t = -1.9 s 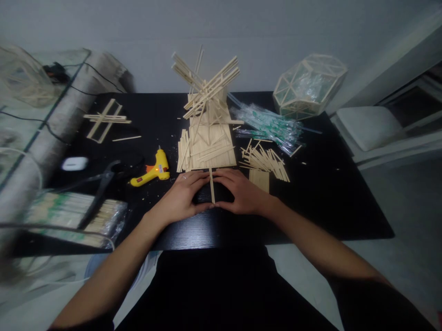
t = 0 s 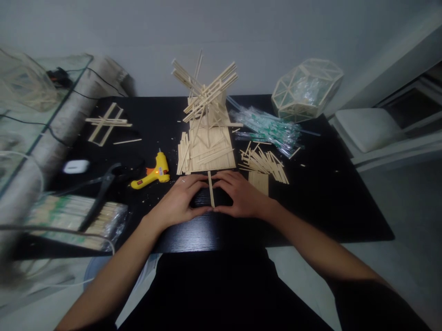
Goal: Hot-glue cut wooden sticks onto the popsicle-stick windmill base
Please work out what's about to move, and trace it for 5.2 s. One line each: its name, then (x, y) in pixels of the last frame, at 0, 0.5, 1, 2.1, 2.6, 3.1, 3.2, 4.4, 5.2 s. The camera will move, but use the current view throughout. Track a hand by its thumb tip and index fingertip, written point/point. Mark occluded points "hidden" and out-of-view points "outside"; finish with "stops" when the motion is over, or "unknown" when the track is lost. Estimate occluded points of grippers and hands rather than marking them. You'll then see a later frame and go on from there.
glued wooden stick strip: (211, 189) (210, 187) (213, 192) (210, 182) (207, 186) (207, 186) (206, 186) (206, 185) (199, 182)
left hand: (210, 208)/(210, 188) (197, 184)/(198, 186) (195, 182)/(196, 183) (182, 175)/(189, 178) (199, 188)/(199, 184) (196, 184)/(197, 186) (193, 182)/(195, 186) (193, 181)/(194, 188) (180, 172)/(184, 184)
right hand: (214, 209)/(212, 190) (209, 207)/(215, 193) (225, 199)/(220, 194) (219, 186)/(215, 183) (216, 190)/(214, 187) (213, 192)/(213, 191) (213, 192)/(213, 191) (214, 191)/(213, 191) (215, 189)/(215, 190)

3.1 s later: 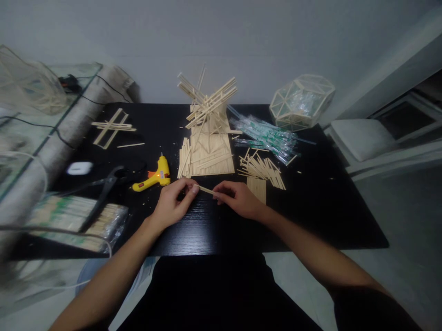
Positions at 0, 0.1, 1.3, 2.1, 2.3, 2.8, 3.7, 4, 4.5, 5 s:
glued wooden stick strip: (207, 190) (206, 190) (205, 189) (199, 185) (200, 185) (211, 182) (187, 164) (188, 164) (181, 162) (175, 160)
left hand: (196, 188)/(197, 190) (193, 186)/(195, 190) (193, 185)/(194, 192) (181, 176)/(184, 187) (183, 175)/(184, 186) (199, 182)/(195, 184) (184, 163)/(177, 174) (187, 164)/(180, 174) (200, 165)/(198, 167) (208, 169)/(205, 168)

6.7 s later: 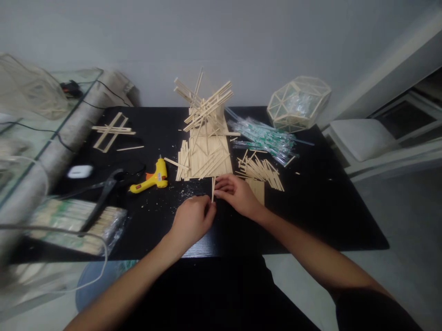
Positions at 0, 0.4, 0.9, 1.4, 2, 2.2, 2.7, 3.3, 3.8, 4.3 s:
yellow hot glue gun: (155, 178) (155, 178) (155, 178) (155, 178) (155, 178) (157, 178) (157, 179) (156, 181) (185, 189) (190, 185)
left hand: (212, 203)/(208, 213) (213, 204)/(207, 213) (208, 219)/(213, 204) (209, 217)/(212, 203) (153, 184)/(153, 179) (150, 190)/(151, 176) unknown
right hand: (212, 194)/(215, 182) (212, 198)/(209, 198) (218, 221)/(211, 208) (211, 217)/(208, 206) (208, 217)/(207, 209) (208, 217)/(207, 209) (209, 214)/(206, 206) (216, 203)/(205, 203) stops

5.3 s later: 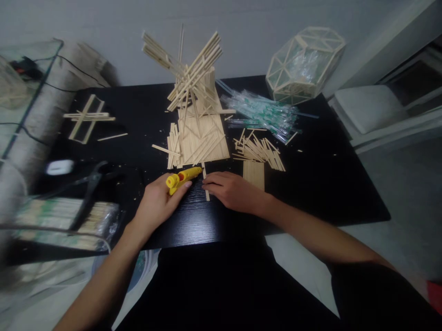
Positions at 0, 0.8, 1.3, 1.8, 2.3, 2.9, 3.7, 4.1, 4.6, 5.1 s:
yellow hot glue gun: (182, 177) (184, 173) (185, 183) (185, 174) (176, 180) (140, 172) stops
left hand: (188, 183)/(182, 186) (191, 179)/(183, 183) (190, 188)/(182, 194) (191, 178)/(184, 182) (182, 187)/(174, 191) (141, 184)/(136, 174) (207, 201)/(206, 183) (208, 202)/(208, 174) stops
right hand: (212, 189)/(202, 188) (211, 191)/(202, 189) (212, 191)/(201, 188) (211, 191)/(202, 188) (212, 191)/(201, 189) (211, 190)/(201, 189) (213, 184)/(203, 182) (212, 193)/(202, 178) stops

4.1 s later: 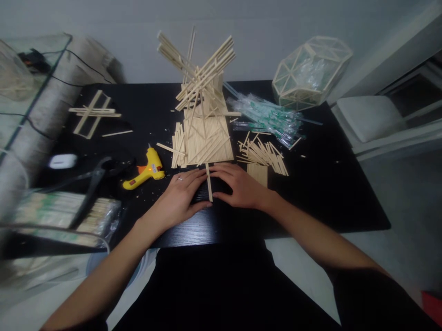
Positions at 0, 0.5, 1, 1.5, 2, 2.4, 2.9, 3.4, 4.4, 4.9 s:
yellow hot glue gun: (148, 171) (148, 171) (148, 171) (148, 171) (151, 169) (178, 185) (186, 185) (186, 185) (189, 177) (188, 187)
left hand: (210, 202)/(212, 175) (210, 200)/(211, 177) (210, 200)/(210, 178) (165, 175)/(162, 167) (150, 180)/(144, 169) (179, 192)/(172, 199) (186, 192)/(181, 198) (187, 192)/(183, 196) (188, 184)/(183, 190) (187, 195)/(175, 201)
right hand: (215, 194)/(206, 178) (214, 194)/(206, 179) (214, 194)/(204, 178) (215, 187)/(212, 179) (213, 193)/(206, 187) (213, 196)/(207, 192) stops

